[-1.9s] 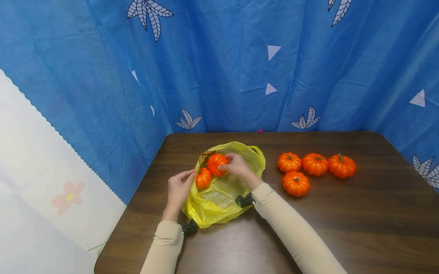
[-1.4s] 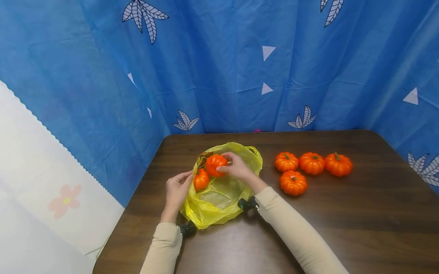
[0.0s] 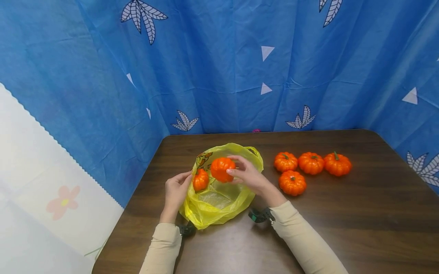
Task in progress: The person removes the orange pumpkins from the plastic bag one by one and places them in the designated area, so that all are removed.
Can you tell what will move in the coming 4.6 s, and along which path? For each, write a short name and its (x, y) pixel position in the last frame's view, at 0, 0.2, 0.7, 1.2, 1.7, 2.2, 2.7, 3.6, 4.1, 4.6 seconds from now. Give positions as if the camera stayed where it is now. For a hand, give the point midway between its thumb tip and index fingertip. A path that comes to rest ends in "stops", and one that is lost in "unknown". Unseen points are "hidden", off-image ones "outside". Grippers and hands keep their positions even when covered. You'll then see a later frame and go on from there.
small orange pumpkin: (223, 170) (227, 169) (235, 165) (247, 160) (252, 158) (258, 159) (261, 166) (278, 177) (287, 173) (296, 172)
right hand: (226, 166) (230, 166) (238, 164) (251, 160) (256, 158) (264, 159) (269, 167) (285, 176) (291, 171) (301, 171)

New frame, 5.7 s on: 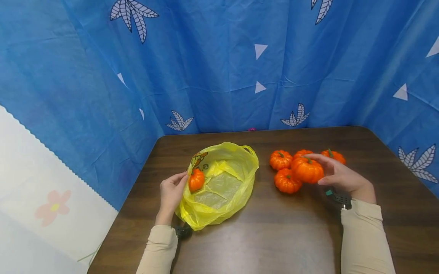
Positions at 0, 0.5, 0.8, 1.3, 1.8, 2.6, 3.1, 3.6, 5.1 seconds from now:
small orange pumpkin: (307, 170) (313, 171) (316, 173) (316, 177) (318, 178) (317, 181) stops
right hand: (311, 169) (317, 170) (320, 173) (320, 176) (322, 177) (321, 180) (321, 179) (321, 178) (313, 159)

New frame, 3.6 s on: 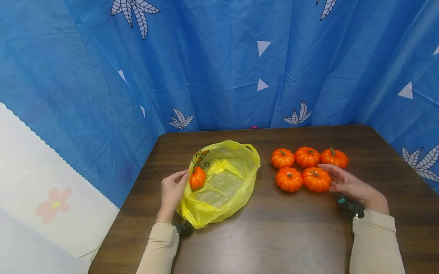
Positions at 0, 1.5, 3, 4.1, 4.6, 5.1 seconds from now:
right hand: (323, 177) (316, 158) (235, 162) (204, 169) (200, 171) (197, 173)

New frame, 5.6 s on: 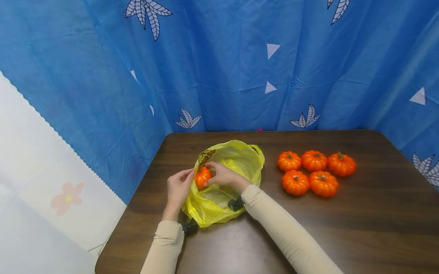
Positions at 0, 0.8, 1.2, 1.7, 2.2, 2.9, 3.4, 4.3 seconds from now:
small orange pumpkin: (203, 178) (203, 178) (203, 178) (203, 178) (205, 177) (208, 174) (211, 173) (216, 175)
right hand: (203, 175) (202, 176) (201, 177) (202, 177) (205, 176) (211, 173) (214, 172) (221, 174)

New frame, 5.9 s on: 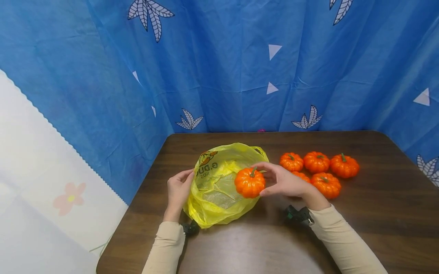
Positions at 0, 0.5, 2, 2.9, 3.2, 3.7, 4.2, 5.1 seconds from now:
small orange pumpkin: (250, 183) (264, 181) (320, 167) (362, 177) (365, 180) (365, 183) (364, 186) (360, 186)
right hand: (254, 182) (269, 179) (328, 164) (368, 174) (373, 177) (374, 181) (374, 184) (370, 185)

